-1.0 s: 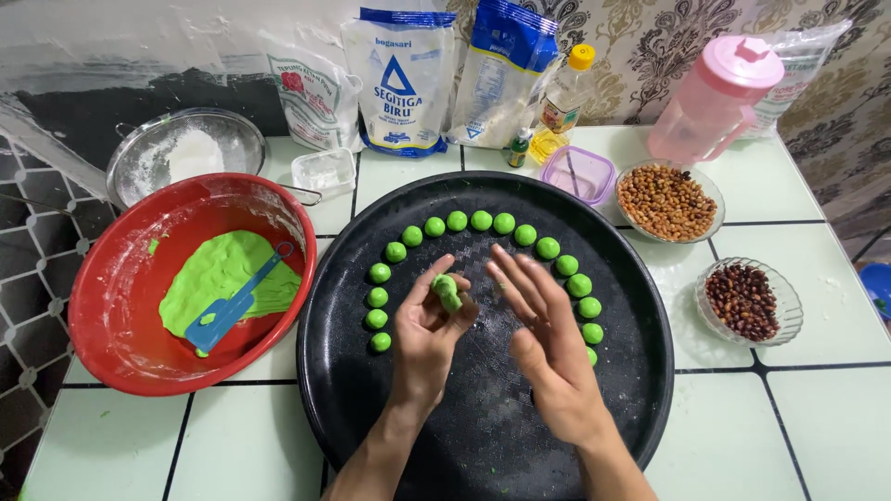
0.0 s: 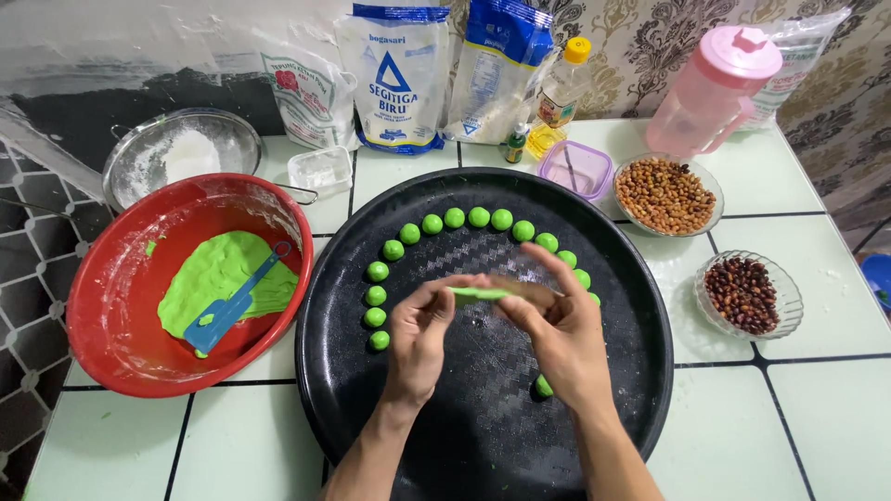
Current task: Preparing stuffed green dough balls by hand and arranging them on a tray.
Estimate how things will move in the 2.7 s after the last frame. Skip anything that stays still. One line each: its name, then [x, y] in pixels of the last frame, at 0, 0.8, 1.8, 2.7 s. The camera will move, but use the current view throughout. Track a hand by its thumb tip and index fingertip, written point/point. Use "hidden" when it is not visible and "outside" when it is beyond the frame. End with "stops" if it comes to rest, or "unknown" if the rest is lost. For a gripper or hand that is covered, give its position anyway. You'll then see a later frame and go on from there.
small piece of green dough: [480, 294] [467, 301] [479, 325] [479, 325]
left hand: [449, 289]/[474, 278] [445, 303]/[477, 283] [421, 281]/[453, 283] [376, 269]/[448, 249]
right hand: [501, 302]/[521, 243] [491, 318]/[485, 259] [538, 242]/[530, 236] [440, 328]/[449, 258]

